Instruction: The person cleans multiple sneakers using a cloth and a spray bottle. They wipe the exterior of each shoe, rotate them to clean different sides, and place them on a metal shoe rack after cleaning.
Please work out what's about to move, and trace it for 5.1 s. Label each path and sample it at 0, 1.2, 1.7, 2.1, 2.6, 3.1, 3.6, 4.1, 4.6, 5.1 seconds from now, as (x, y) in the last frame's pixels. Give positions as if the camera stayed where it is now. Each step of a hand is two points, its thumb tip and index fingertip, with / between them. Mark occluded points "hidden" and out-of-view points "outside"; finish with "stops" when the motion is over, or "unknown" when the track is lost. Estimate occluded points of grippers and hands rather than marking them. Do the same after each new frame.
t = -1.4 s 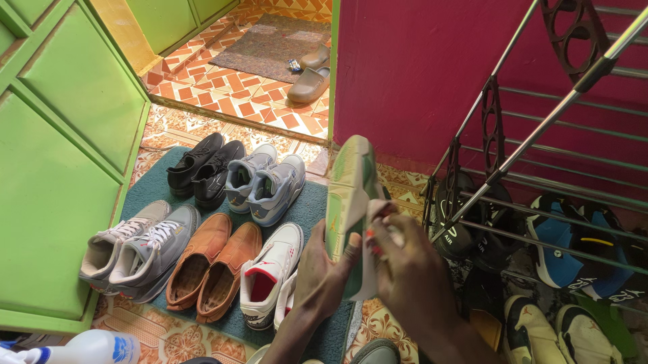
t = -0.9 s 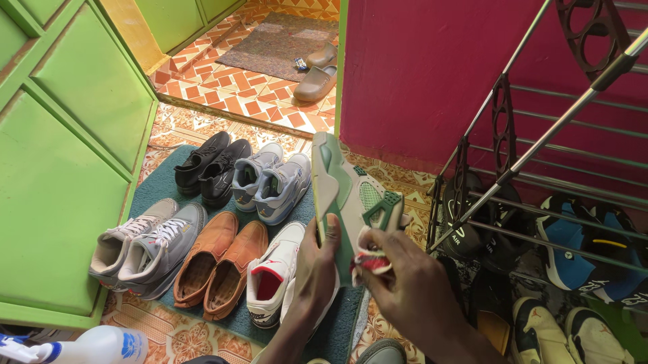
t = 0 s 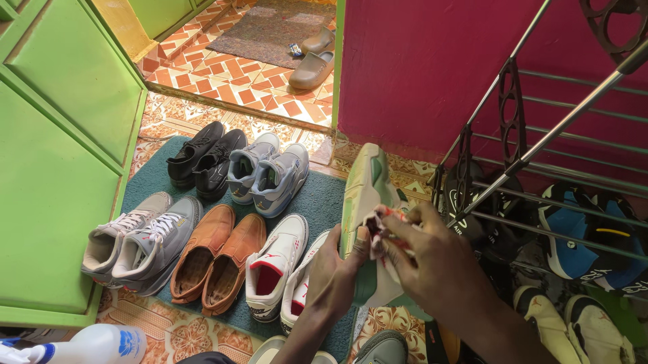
green and white sneaker: (371, 217) (354, 208) (360, 211) (365, 213) (365, 217) (368, 224) (372, 226) (381, 230) (390, 262) (412, 270)
red and white cloth: (383, 229) (366, 285) (379, 264) (380, 270) (381, 276) (393, 305) (414, 270) (394, 285) (400, 229) (427, 201)
left hand: (363, 230)/(359, 229) (332, 220)/(344, 217) (347, 227)/(351, 221) (365, 237)/(347, 218) (359, 241)/(348, 223) (344, 228)/(354, 244) (352, 228)/(367, 244) (377, 253)/(358, 235) (388, 268)/(363, 256) (393, 288)/(379, 250)
right hand: (384, 250)/(380, 217) (370, 284)/(359, 264) (376, 262)/(383, 238) (377, 257)/(376, 255) (376, 260)/(376, 258) (377, 294)/(379, 277) (407, 249)/(404, 236) (380, 274)/(384, 271) (389, 241)/(391, 217) (424, 213)/(424, 186)

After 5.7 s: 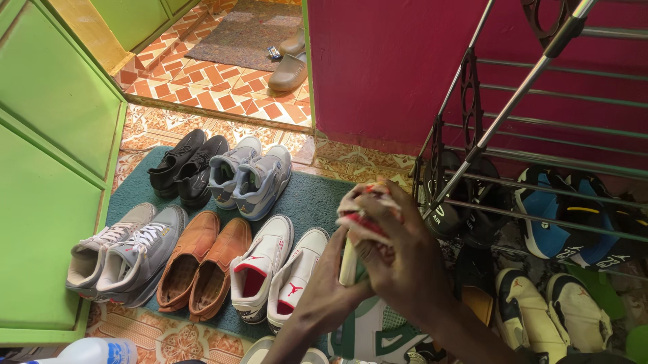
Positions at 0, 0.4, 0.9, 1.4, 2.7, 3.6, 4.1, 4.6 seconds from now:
green and white sneaker: (377, 313) (388, 298) (375, 303) (370, 298) (310, 281) (336, 268) (350, 249) (333, 228)
red and white cloth: (364, 212) (407, 201) (365, 194) (364, 225) (376, 250) (364, 220) (363, 211) (337, 209)
left hand: (381, 280)/(353, 216) (371, 288)/(378, 248) (335, 242)/(373, 244) (315, 231)/(368, 238) (299, 243)/(339, 246) (306, 224)/(323, 227) (309, 226)/(348, 224) (287, 208)/(338, 201)
right hand: (354, 234)/(359, 197) (418, 190)/(397, 215) (371, 211)/(371, 170) (383, 247)/(355, 231) (381, 254)/(356, 224) (368, 224)/(351, 221) (337, 259)/(365, 212) (352, 231)/(323, 198)

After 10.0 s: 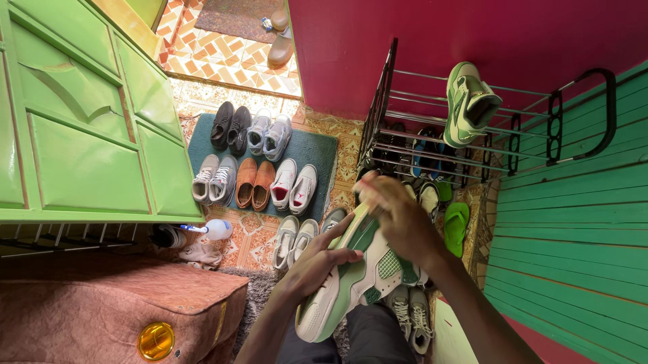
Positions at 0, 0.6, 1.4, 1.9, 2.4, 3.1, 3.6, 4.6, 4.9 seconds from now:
green and white sneaker: (352, 268) (360, 266) (344, 253) (350, 242) (347, 241) (345, 239) (340, 243) (340, 249) (334, 254)
red and white cloth: (371, 194) (376, 191) (401, 193) (392, 188) (382, 195) (395, 198) (385, 212) stops
left hand: (356, 259)/(350, 216) (353, 255)/(354, 219) (337, 249)/(362, 242) (340, 238)/(372, 236) (337, 239)/(371, 238) (335, 238)/(371, 237) (326, 238)/(364, 237) (319, 242)/(348, 238) (314, 250)/(337, 244)
right hand: (373, 204)/(364, 183) (378, 207)/(370, 194) (400, 216)/(372, 217) (390, 189)/(405, 162) (377, 196)/(380, 173) (389, 196)/(387, 177) (380, 211)/(373, 197) (382, 198)/(384, 190) (387, 185)/(385, 196)

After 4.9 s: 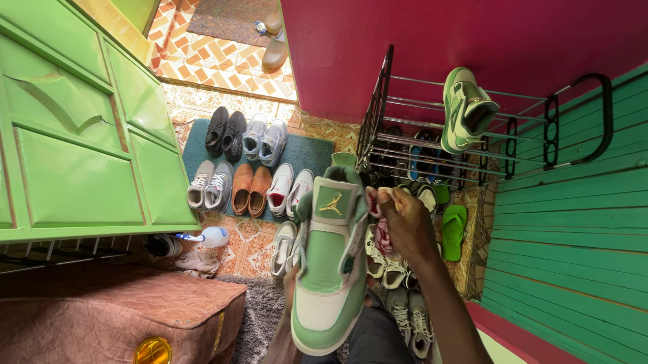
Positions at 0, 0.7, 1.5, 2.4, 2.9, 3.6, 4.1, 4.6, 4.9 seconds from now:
green and white sneaker: (328, 263) (309, 259) (302, 264) (293, 264) (296, 265) (349, 283) (333, 223) (349, 216) (358, 218)
red and white cloth: (379, 220) (380, 230) (348, 205) (350, 213) (355, 212) (369, 220) (332, 240) (373, 243) (388, 242)
left hand: (307, 260)/(330, 254) (305, 260)/(337, 253) (289, 272)/(340, 253) (286, 259)/(329, 242) (283, 262)/(323, 245) (332, 290)/(332, 241) (344, 260)/(302, 209) (351, 255)/(306, 207) (303, 226)/(315, 221)
right hand: (380, 194)/(378, 204) (373, 208)/(371, 201) (345, 218)/(355, 182) (348, 214)/(347, 200) (351, 206)/(346, 200) (359, 228)/(351, 221) (335, 266)/(319, 240) (369, 220)/(375, 196) (384, 215)/(377, 214)

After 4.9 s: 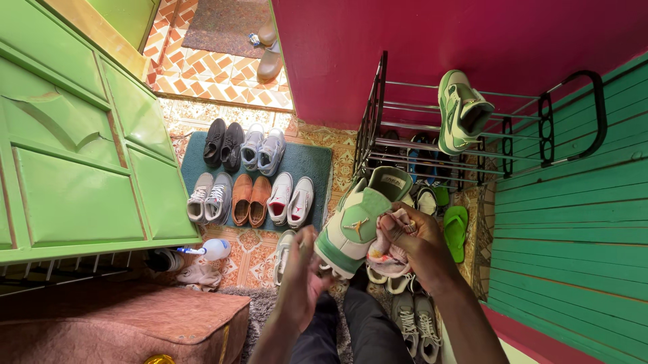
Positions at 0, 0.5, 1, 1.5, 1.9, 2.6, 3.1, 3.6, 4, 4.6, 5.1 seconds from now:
green and white sneaker: (359, 222) (346, 222) (331, 224) (322, 224) (326, 224) (342, 237) (355, 256) (365, 253) (348, 226) (370, 213) (398, 184)
red and white cloth: (391, 246) (391, 242) (384, 243) (389, 247) (383, 245) (384, 261) (387, 261) (389, 208) (353, 238) (403, 296) (428, 255)
left hand: (305, 233)/(317, 228) (324, 223)/(348, 224) (338, 236)/(328, 229) (346, 245)/(294, 218) (353, 256)/(287, 219) (358, 269)/(308, 219) (352, 284)/(333, 227) (344, 250)/(330, 217) (345, 243)/(323, 216) (351, 220)/(347, 199) (362, 183)/(387, 183)
right hand: (386, 219)/(378, 219) (381, 221)/(385, 195) (372, 217)/(381, 212) (384, 227)/(395, 213) (371, 231)/(378, 226) (373, 236)/(378, 229) (380, 253)/(372, 233) (402, 177)/(400, 177) (357, 258)/(352, 240) (395, 244)/(393, 277) (420, 215)/(413, 220)

